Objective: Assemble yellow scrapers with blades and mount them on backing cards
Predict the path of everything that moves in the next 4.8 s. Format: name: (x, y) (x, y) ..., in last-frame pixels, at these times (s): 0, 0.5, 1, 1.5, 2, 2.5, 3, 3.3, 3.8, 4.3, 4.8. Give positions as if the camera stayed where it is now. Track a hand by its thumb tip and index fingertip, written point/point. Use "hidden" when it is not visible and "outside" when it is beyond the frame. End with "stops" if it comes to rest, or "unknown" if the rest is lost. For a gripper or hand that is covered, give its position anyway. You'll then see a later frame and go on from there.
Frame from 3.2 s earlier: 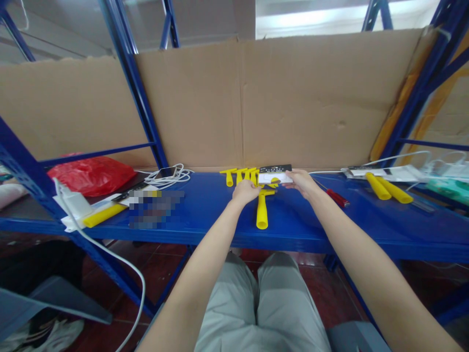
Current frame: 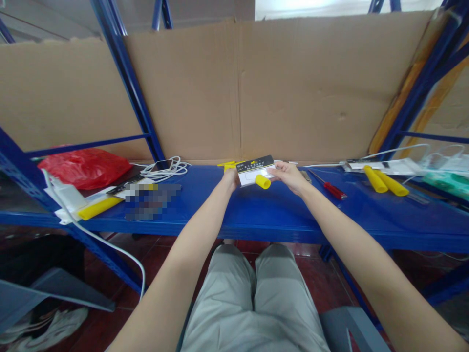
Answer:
black and white backing card: (256, 170) (258, 166) (264, 165) (266, 166) (270, 165) (269, 167) (263, 168) (258, 169) stops
yellow scraper with blade: (258, 178) (267, 189) (280, 192) (284, 193) (288, 193) (287, 194) (280, 192) (274, 188) stops
left hand: (245, 162)/(246, 162) (251, 166)/(254, 167) (252, 163)/(260, 167) (253, 164)/(259, 165) (257, 163)/(260, 165) (263, 173)/(262, 171) (257, 171)/(257, 167) (251, 171)/(251, 165) (250, 171)/(249, 166) (249, 169)/(245, 164) (248, 170)/(245, 165)
right hand: (264, 170)/(267, 170) (265, 167)/(271, 168) (273, 164)/(275, 166) (276, 165)/(276, 165) (281, 163)/(281, 163) (280, 167)/(282, 165) (274, 165)/(270, 164) (263, 172)/(266, 163) (264, 182)/(256, 172) (266, 188)/(254, 172) (269, 186)/(255, 177)

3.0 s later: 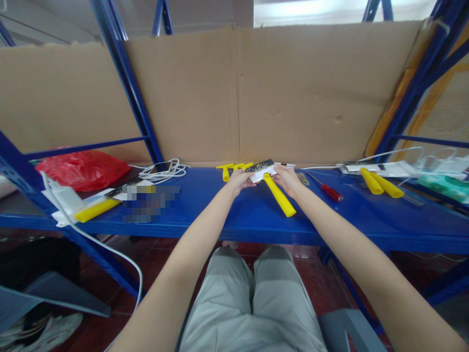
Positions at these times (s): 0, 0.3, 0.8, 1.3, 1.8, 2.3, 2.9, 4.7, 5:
black and white backing card: (261, 170) (256, 171) (253, 174) (255, 172) (255, 172) (256, 169) (256, 167) hidden (336, 167)
yellow scraper with blade: (278, 194) (272, 190) (274, 193) (274, 193) (274, 191) (276, 190) (277, 189) hidden (351, 183)
left hand: (255, 174)/(255, 169) (249, 173)/(249, 168) (248, 173)/(248, 168) (247, 172)/(244, 167) (247, 172)/(244, 167) (249, 168)/(251, 167) (250, 170)/(252, 169) (266, 191)/(267, 186) (266, 191)/(267, 187)
right hand: (272, 168)/(269, 167) (262, 174)/(265, 166) (262, 185)/(254, 174) (264, 190)/(253, 174) (268, 188)/(253, 180) (268, 187)/(255, 176) (269, 186)/(258, 168) unknown

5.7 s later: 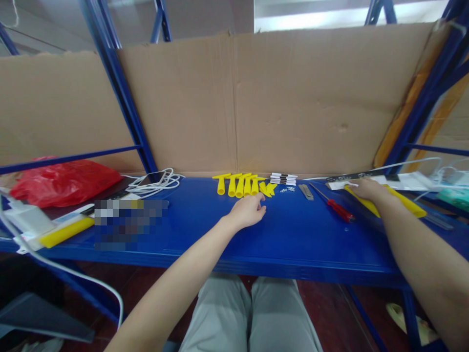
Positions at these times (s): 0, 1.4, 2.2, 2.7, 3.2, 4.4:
yellow scraper on backing card: hidden (388, 200) (396, 199) (396, 199) (396, 201) (399, 201)
left hand: (264, 207)/(265, 202) (264, 207)/(266, 201) (262, 204)/(263, 200) (262, 204)/(263, 201) (257, 201)/(260, 199) (223, 193)/(223, 186)

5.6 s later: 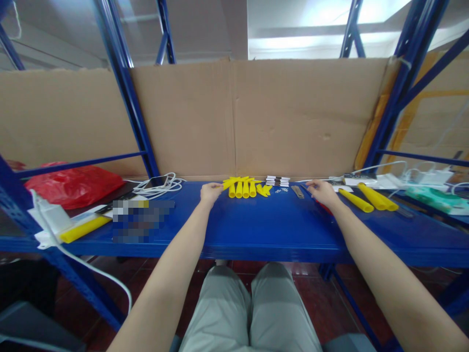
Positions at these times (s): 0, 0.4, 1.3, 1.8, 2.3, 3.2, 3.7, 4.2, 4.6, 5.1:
yellow T-shaped scraper handle: (225, 184) (230, 187) (233, 189) (236, 206) (237, 207) (240, 217) (238, 218) (237, 216) (236, 211) (234, 210)
metal scraper blade: (298, 192) (298, 192) (298, 192) (298, 192) (298, 192) (298, 192) (298, 192) (298, 191) (298, 190) (306, 182)
left hand: (223, 188)/(222, 187) (221, 194)/(220, 191) (229, 196)/(228, 187) (244, 203)/(242, 193) (246, 200)/(244, 190) (253, 208)/(250, 208) (251, 210)/(252, 209) (252, 213)/(255, 211) (250, 211)/(253, 210) (251, 212)/(247, 207)
right hand: (310, 188)/(304, 185) (310, 187)/(304, 185) (308, 188)/(303, 185) (308, 188)/(303, 186) (308, 189)/(302, 187) (308, 192)/(303, 192) (300, 187)/(305, 188) (294, 187)/(303, 187) (295, 186)/(304, 189) (301, 181)/(305, 186)

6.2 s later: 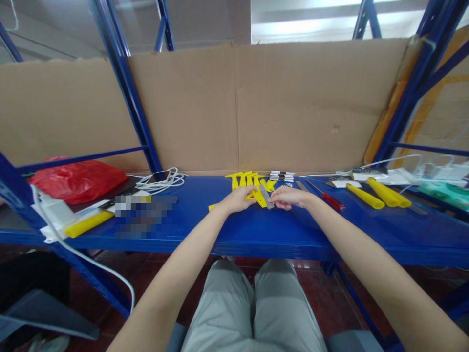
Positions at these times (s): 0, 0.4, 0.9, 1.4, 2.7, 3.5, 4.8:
left hand: (255, 201)/(259, 191) (256, 202)/(263, 193) (256, 202)/(264, 194) (259, 205)/(266, 199) (260, 200)/(268, 194) (257, 197)/(263, 191) (255, 196)/(264, 190)
right hand: (267, 201)/(274, 205) (264, 201)/(274, 202) (264, 201)/(276, 203) (266, 191)/(272, 195) (262, 186)/(270, 190) (266, 202)/(270, 203) (267, 200)/(266, 199)

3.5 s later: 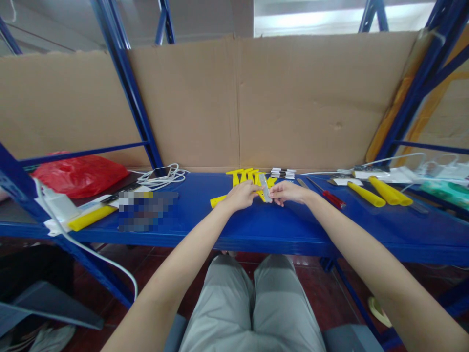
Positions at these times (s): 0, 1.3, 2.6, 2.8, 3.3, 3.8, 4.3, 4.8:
metal scraper blade: (265, 189) (264, 188) (270, 197) (272, 198) (274, 199) (274, 199) (270, 199) (269, 199)
left hand: (257, 193)/(264, 188) (256, 193)/(265, 187) (261, 201)/(269, 198) (263, 201)/(271, 198) (260, 201)/(267, 194) (261, 201)/(266, 198) (257, 201)/(260, 199) (257, 200)/(261, 199)
right hand: (266, 199)/(270, 200) (268, 197)/(267, 196) (264, 185)/(272, 192) (264, 187)/(272, 191) (267, 188)/(276, 191) (264, 194)/(275, 197) (269, 195)/(267, 197) (279, 182)/(276, 182)

